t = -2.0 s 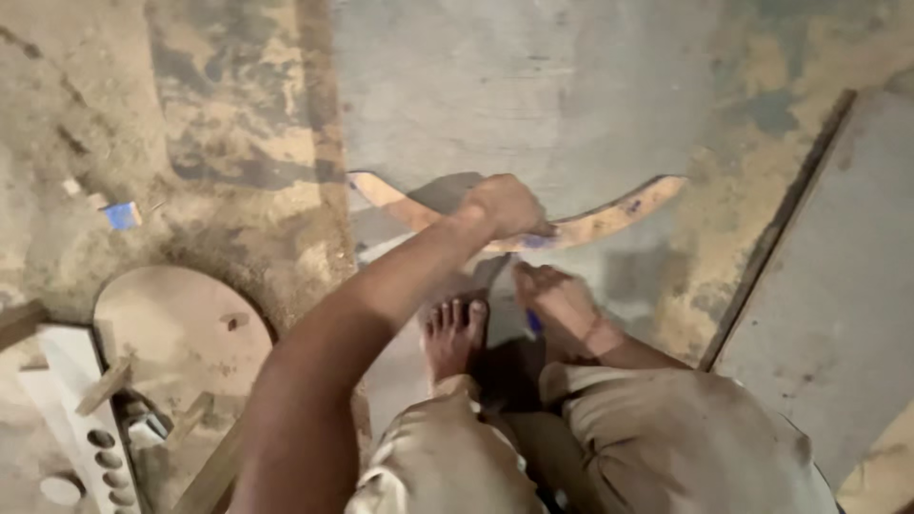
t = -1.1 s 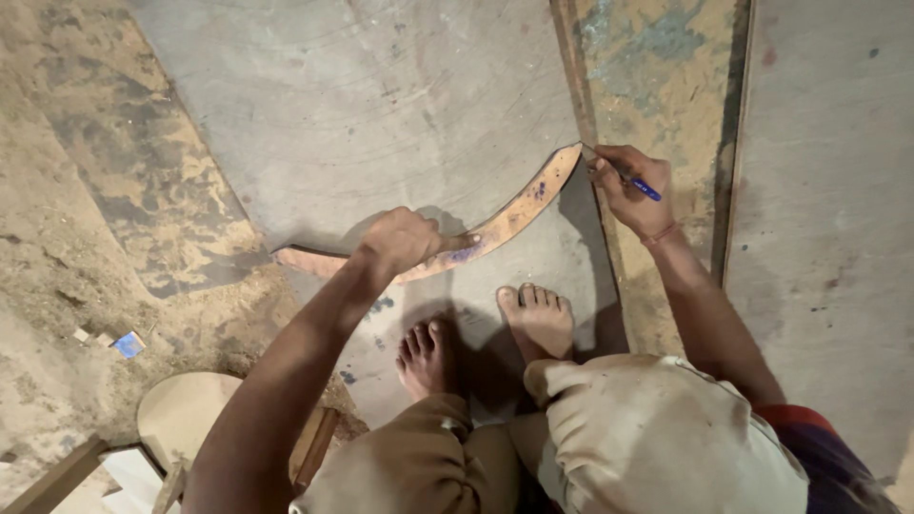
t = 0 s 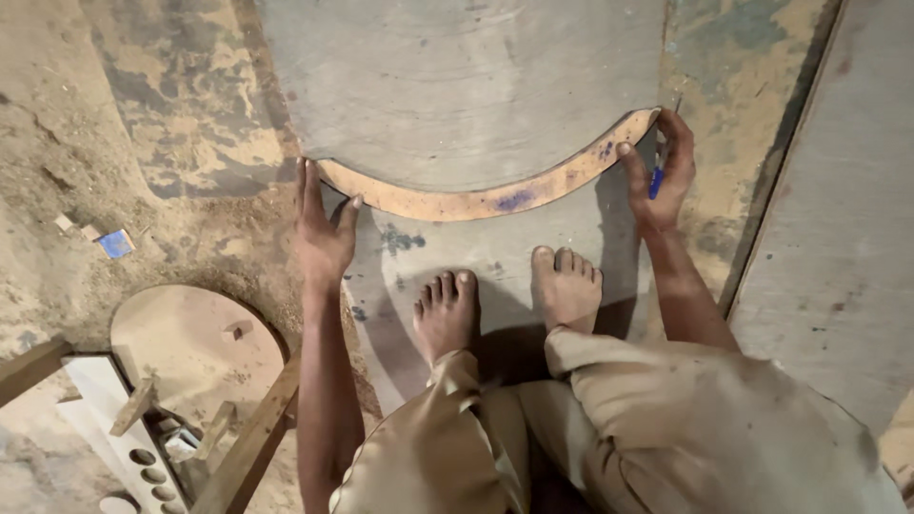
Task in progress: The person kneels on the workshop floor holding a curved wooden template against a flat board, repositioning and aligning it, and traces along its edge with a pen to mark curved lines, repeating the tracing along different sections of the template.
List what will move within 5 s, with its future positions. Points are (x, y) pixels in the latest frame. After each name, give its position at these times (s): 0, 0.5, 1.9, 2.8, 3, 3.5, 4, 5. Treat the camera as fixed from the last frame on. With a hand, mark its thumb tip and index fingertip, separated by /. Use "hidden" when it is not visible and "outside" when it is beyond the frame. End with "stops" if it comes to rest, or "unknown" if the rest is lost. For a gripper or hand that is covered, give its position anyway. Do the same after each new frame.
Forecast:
curved wooden template: (480, 204) (482, 208) (513, 240) (507, 243) (499, 245) (509, 241) (513, 241) (505, 245)
blue pen: (661, 160) (661, 165) (665, 216) (662, 214) (660, 211) (661, 212) (666, 208) (662, 217)
left hand: (357, 198)/(306, 161) (377, 207)/(306, 167) (406, 251)/(329, 209) (408, 255)/(330, 212) (402, 254)/(326, 214) (407, 252)/(330, 210) (403, 246)/(335, 211) (525, 298)/(512, 252)
right hand: (624, 147)/(664, 111) (625, 152)/(662, 113) (636, 192)/(668, 160) (636, 193)/(668, 163) (634, 191)/(664, 161) (628, 192)/(666, 160) (629, 192)/(672, 159) (625, 199)/(668, 165)

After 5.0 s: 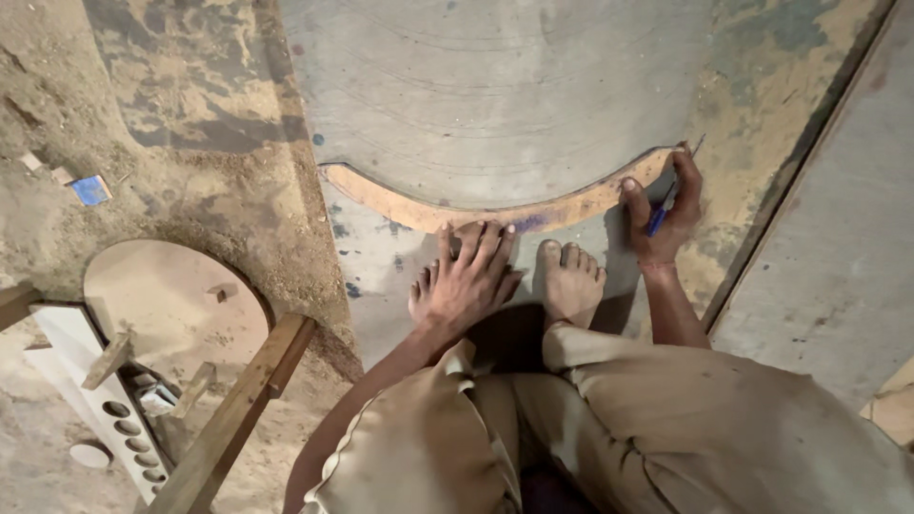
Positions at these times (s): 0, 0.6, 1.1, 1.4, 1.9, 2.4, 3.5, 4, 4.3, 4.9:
curved wooden template: (503, 220) (510, 229) (504, 240) (523, 241) (517, 228) (496, 226) (510, 218) (514, 225) (539, 211) (557, 207)
blue pen: (664, 207) (620, 215) (395, 150) (426, 165) (571, 208) (683, 134) (606, 250) (594, 291) (479, 279) (436, 220)
left hand: (516, 276)/(509, 227) (527, 289)/(527, 239) (541, 284)/(541, 244) (548, 292)/(545, 253) (537, 286)/(535, 237) (505, 288)/(498, 238) (488, 238)/(510, 222) (541, 216)/(526, 205) (574, 196)/(554, 182) (590, 189)/(588, 188)
right hand: (630, 185)/(678, 155) (577, 179)/(573, 149) (374, 171)/(367, 166) (408, 177)/(403, 178) (548, 218)/(544, 212) (661, 155)/(648, 152) (591, 226)/(593, 200) (557, 264)/(552, 239) (444, 241)/(440, 220) (428, 198)/(431, 184)

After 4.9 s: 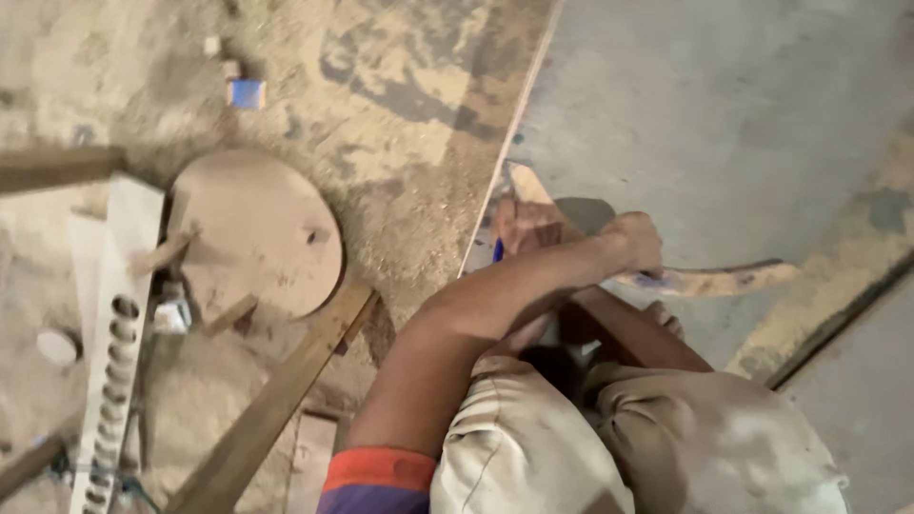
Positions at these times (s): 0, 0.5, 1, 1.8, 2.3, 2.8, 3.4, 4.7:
curved wooden template: (626, 273) (622, 265) (617, 262) (622, 268) (637, 282) (620, 267) (620, 267) (590, 301)
blue pen: (500, 243) (654, 345) (776, 310) (689, 333) (588, 370) (561, 364) (591, 366) (710, 318)
left hand: (640, 270)/(636, 268) (611, 264)/(616, 270) (588, 247)/(605, 263) (598, 250)/(616, 267) (576, 288)/(615, 294) (545, 362)/(575, 350) (532, 371)/(549, 354) (458, 237)/(415, 172)
right hand: (502, 221)/(509, 210) (637, 326)/(643, 313) (751, 284)/(746, 280) (683, 315)/(685, 307) (581, 372)/(574, 361) (559, 347)/(569, 331) (586, 341)/(586, 328) (702, 294)/(729, 283)

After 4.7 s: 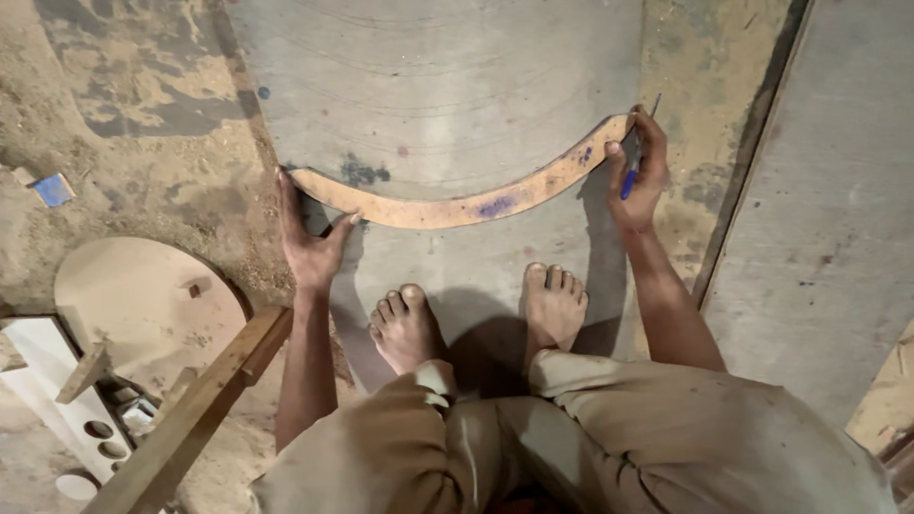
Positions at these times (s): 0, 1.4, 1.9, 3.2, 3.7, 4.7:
blue pen: (636, 163) (643, 157) (643, 164) (640, 158) (638, 161) (344, 129)
left hand: (359, 215)/(280, 176) (373, 202)/(296, 157) (371, 206)/(297, 159) (363, 198)/(295, 156) (502, 244)/(467, 193) (530, 279)/(510, 227)
right hand: (615, 143)/(637, 116) (619, 138)/(649, 104) (622, 141)/(650, 109) (608, 137)/(645, 105) (608, 141)/(646, 108) (324, 156)/(321, 153)

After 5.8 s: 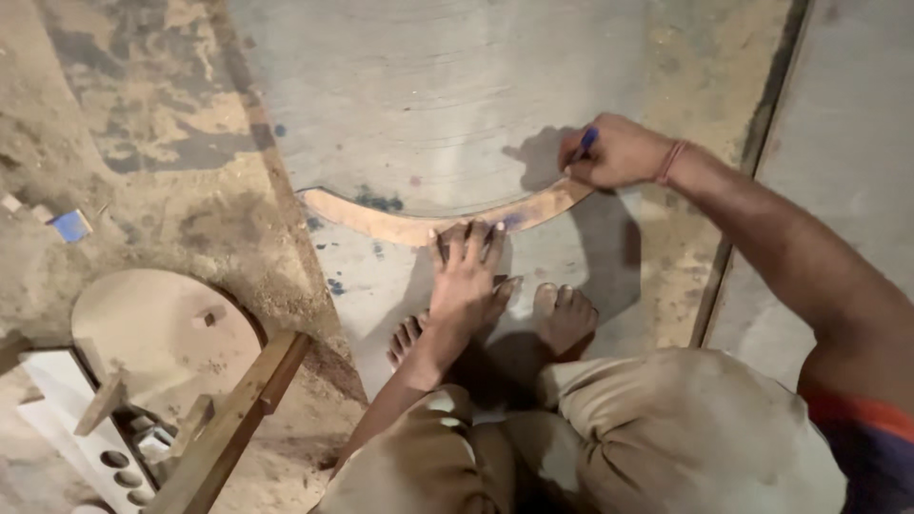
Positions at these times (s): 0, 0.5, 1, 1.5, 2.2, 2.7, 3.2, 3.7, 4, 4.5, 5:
curved wooden template: (468, 228) (474, 226) (475, 217) (490, 207) (514, 211) (518, 215) (487, 221) (472, 219) (465, 218) stops
blue pen: (583, 146) (652, 83) (690, 108) (582, 224) (430, 318) (351, 250) (488, 286) (644, 190) (653, 168) (539, 239) (638, 160)
left hand: (515, 285)/(498, 227) (503, 282)/(490, 225) (495, 266)/(492, 216) (487, 217)/(483, 202) (536, 208)/(512, 195) (534, 215)/(522, 203) (512, 223)/(479, 210) (447, 200)/(500, 211) (439, 203)/(489, 212) (439, 196)/(486, 206) (351, 198)/(296, 152)
right hand: (578, 168)/(570, 168) (623, 123)/(615, 119) (658, 104)/(648, 97) (561, 210)/(565, 178) (416, 273)/(402, 246) (346, 219)/(338, 202) (480, 275)/(477, 260) (616, 176)/(612, 171) (634, 143)/(634, 135) (535, 221)/(543, 206) (621, 140)/(645, 113)

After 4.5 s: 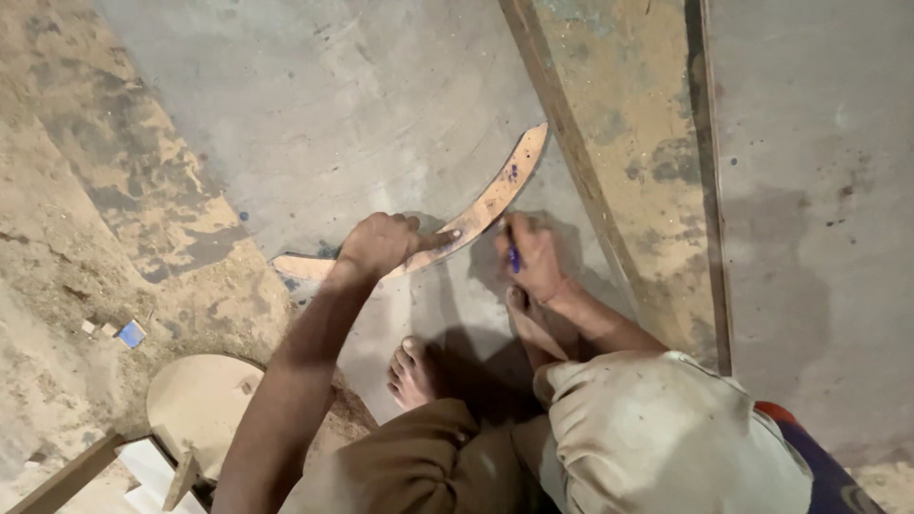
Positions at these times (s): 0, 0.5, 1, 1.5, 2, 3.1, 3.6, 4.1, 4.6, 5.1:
curved wooden template: (434, 246) (435, 244) (445, 241) (466, 274) (468, 275) (478, 265) (472, 271) (469, 270) (475, 264) (488, 262)
blue pen: (511, 248) (576, 151) (576, 154) (597, 194) (596, 194) (608, 188) (605, 195) (599, 195) (602, 190) (610, 190)
left hand: (409, 235)/(456, 232) (339, 257)/(280, 232) (340, 269)/(279, 254) (373, 304)/(303, 290) (377, 307)/(305, 293) (391, 299)/(314, 284) (383, 303)/(311, 288) (381, 300)/(310, 285) (464, 305)/(417, 268) (518, 309)/(482, 263)
right hand: (502, 233)/(506, 218) (553, 138)/(567, 108) (550, 142)/(564, 112) (572, 179)/(584, 150) (569, 183)/(581, 149) (583, 175)/(592, 144) (576, 182)/(587, 148) (565, 191)/(586, 148) (562, 186)/(590, 142) (571, 187)/(597, 142)

